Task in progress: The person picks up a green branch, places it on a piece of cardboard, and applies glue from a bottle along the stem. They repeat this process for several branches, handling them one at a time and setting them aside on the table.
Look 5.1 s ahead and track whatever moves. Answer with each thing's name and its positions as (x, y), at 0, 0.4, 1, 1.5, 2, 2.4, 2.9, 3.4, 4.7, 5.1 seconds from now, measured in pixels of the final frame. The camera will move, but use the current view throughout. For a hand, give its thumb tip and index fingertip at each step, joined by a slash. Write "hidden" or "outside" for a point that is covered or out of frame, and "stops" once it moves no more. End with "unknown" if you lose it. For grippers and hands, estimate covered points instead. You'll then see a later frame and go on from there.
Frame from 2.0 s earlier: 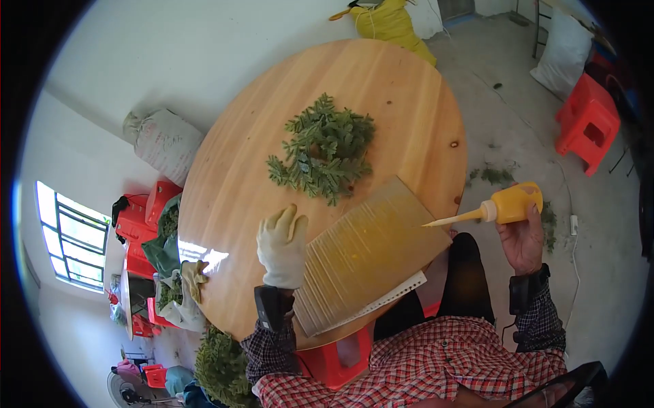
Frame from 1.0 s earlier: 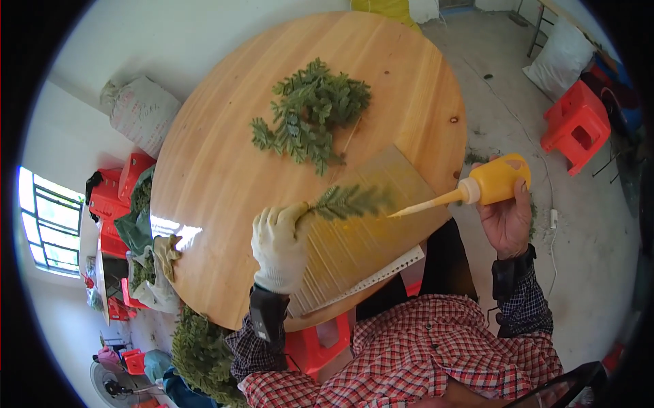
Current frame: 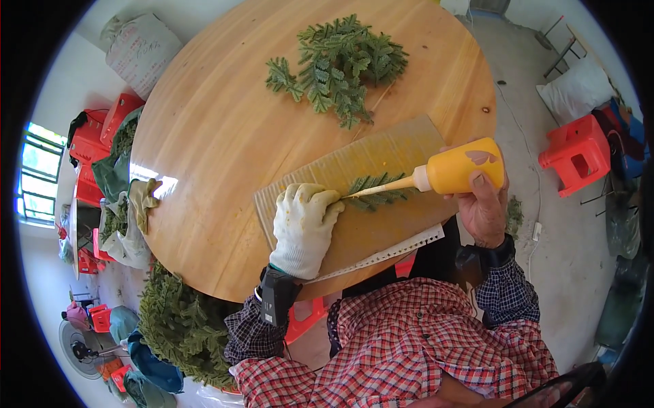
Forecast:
yellow glue squeeze bottle: (471, 171) (467, 169) (472, 168) (471, 166) (489, 169) (497, 174) (507, 180) (528, 173) (518, 173) (515, 175)
green fir branch: hidden hidden hidden hidden hidden hidden hidden hidden (348, 106) (328, 96)
left hand: (338, 207)/(334, 198) (338, 205)/(333, 198) (336, 206)/(332, 198) (336, 206)/(332, 198) (333, 206)/(330, 199) (331, 206)/(328, 198) (330, 205)/(327, 197) (316, 212)/(311, 201) (353, 135)/(335, 127) (316, 119)/(311, 113)

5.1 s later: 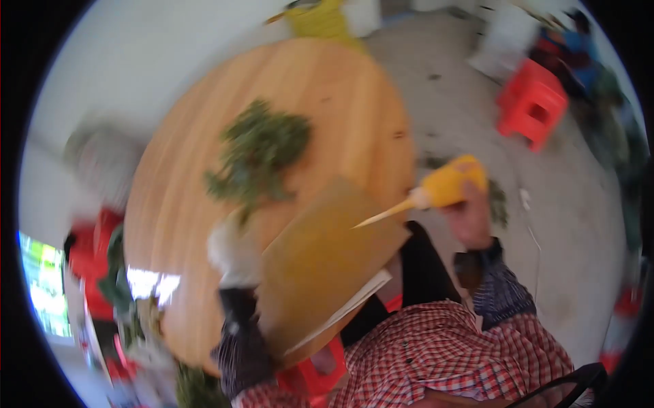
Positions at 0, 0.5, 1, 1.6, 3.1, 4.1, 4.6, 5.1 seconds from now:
yellow glue squeeze bottle: (447, 185) (440, 184) (409, 183) (373, 177) (411, 167) (448, 146) (426, 157) (448, 158)
green fir branch: (249, 194) (276, 244) (310, 250) (307, 252) (309, 249) (206, 309) hidden hidden
left hand: (248, 218)/(243, 214) (270, 285)/(265, 277) (293, 289)/(292, 280) (283, 282)/(282, 271) (283, 287)/(282, 273) (205, 347)/(197, 340) (196, 393)/(186, 387) (288, 204)/(267, 205)
right hand: (465, 182)/(453, 166) (459, 180)/(444, 163) (433, 176)/(411, 154) (387, 165)/(371, 149) (425, 155)/(414, 146) (464, 139)/(451, 127) (444, 149)/(431, 138) (466, 151)/(452, 140)

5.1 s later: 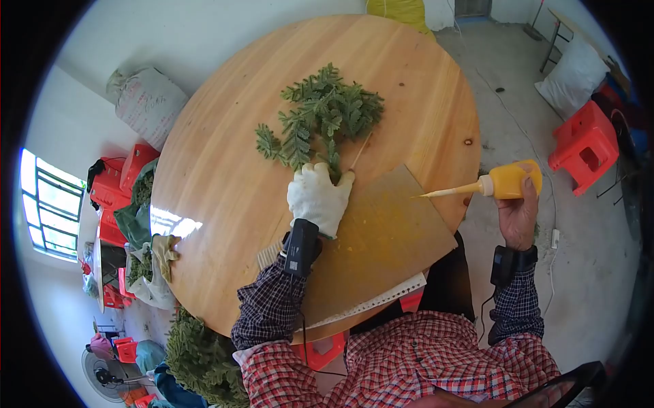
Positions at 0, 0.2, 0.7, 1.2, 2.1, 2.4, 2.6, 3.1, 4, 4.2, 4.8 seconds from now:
yellow glue squeeze bottle: (510, 181) (509, 181) (480, 177) (419, 181) (425, 182) (443, 173) (442, 174) (441, 164) (455, 174) (444, 183) (430, 182)
green fir branch: (332, 155) (332, 157) (336, 222) (338, 231) (337, 231) (331, 239) (317, 242) (336, 237) (338, 241) stops
left hand: (346, 178)/(324, 173) (330, 181)/(320, 175) (326, 268)/(327, 251) (329, 279)/(333, 261) (330, 279)/(332, 261) (320, 282)/(321, 267) (309, 283)/(307, 268) (333, 275)/(326, 251) (332, 267)/(322, 242) (328, 269)/(317, 244) (328, 269)/(313, 241)
right hand: (528, 179)/(518, 163) (530, 180)/(519, 163) (508, 174)/(491, 152) (437, 175)/(424, 149) (436, 177)/(429, 151) (459, 168)/(444, 145) (461, 165)/(445, 143) (459, 157)/(446, 137) (475, 166)/(460, 146) (465, 176)/(450, 151) (441, 177)/(436, 155)

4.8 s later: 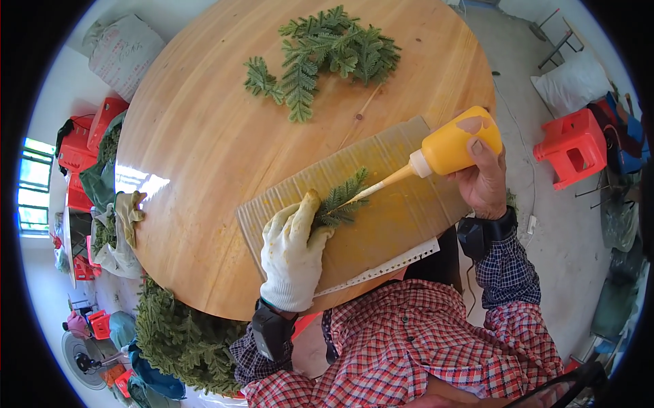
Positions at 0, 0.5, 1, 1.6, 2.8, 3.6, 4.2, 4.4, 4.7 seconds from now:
yellow glue squeeze bottle: (456, 143) (469, 136) (463, 130) (479, 126) (474, 125) (456, 135) (457, 138) (455, 137) (460, 136)
green fir branch: (340, 200) (345, 198) (340, 199) hidden (310, 205) hidden hidden hidden hidden
green fir branch: (262, 79) (262, 79) (262, 79) (262, 79) (262, 79) (262, 79) (261, 74) (270, 75) (254, 111)
left hand: (325, 231)/(310, 196) (324, 232)/(317, 200) (310, 238)/(329, 215) unknown
right hand: (472, 138)/(463, 116) (488, 131)/(479, 114) (483, 125)/(470, 103) (498, 122)/(485, 104) (496, 120)/(483, 106) (480, 131)/(464, 116) (478, 134)/(464, 118) (476, 133)/(463, 119) (484, 134)/(466, 119)

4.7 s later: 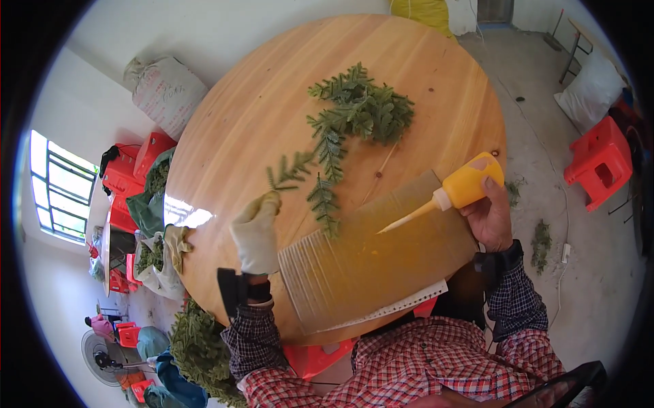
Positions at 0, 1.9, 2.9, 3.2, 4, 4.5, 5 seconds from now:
yellow glue squeeze bottle: (468, 183) (449, 188) (479, 178) (484, 176) (499, 173) (517, 160) (499, 159)
green fir branch: (290, 172) hidden (385, 252) (386, 250) (388, 247) (338, 262) (175, 340)
right hand: (488, 178)/(473, 165) (459, 180)/(445, 151) (488, 169)/(478, 146) (495, 162)/(486, 148) (509, 164)/(502, 148) (533, 154)/(522, 142) (515, 152)/(503, 141)

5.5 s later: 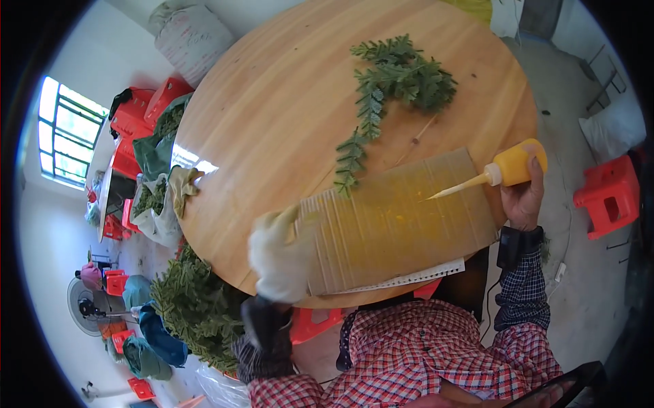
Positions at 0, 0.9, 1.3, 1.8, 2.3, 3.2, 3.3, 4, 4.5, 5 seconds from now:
yellow glue squeeze bottle: (515, 164) (490, 165) (476, 172) (492, 180) (518, 195) (537, 201) (531, 197) (525, 189) (530, 192) (517, 183)
green fir branch: (349, 162) (396, 224) (397, 224) (395, 224) (395, 222) (312, 221) (220, 230) hidden hidden hidden
green fir branch: (370, 110) (370, 110) (370, 110) (370, 110) (370, 110) (370, 110) (370, 110) (370, 110) (367, 107) (364, 193)
left hand: (301, 223)/(289, 211) (358, 244)/(356, 238) (360, 243)/(356, 238) (355, 241)/(352, 235) (353, 240)/(351, 234) (270, 247)/(269, 240) (200, 268)/(196, 259) (368, 164)/(346, 148) (355, 148)/(347, 141) (340, 239)/(344, 224)
right hand: (535, 161)/(523, 147) (515, 160)/(497, 138) (489, 167)/(478, 143) (506, 175)/(500, 155) (534, 195)/(527, 171) (551, 202)/(545, 181) (547, 197)/(540, 177) (540, 189)/(531, 171) (547, 193)/(539, 174) (543, 184)/(528, 161)

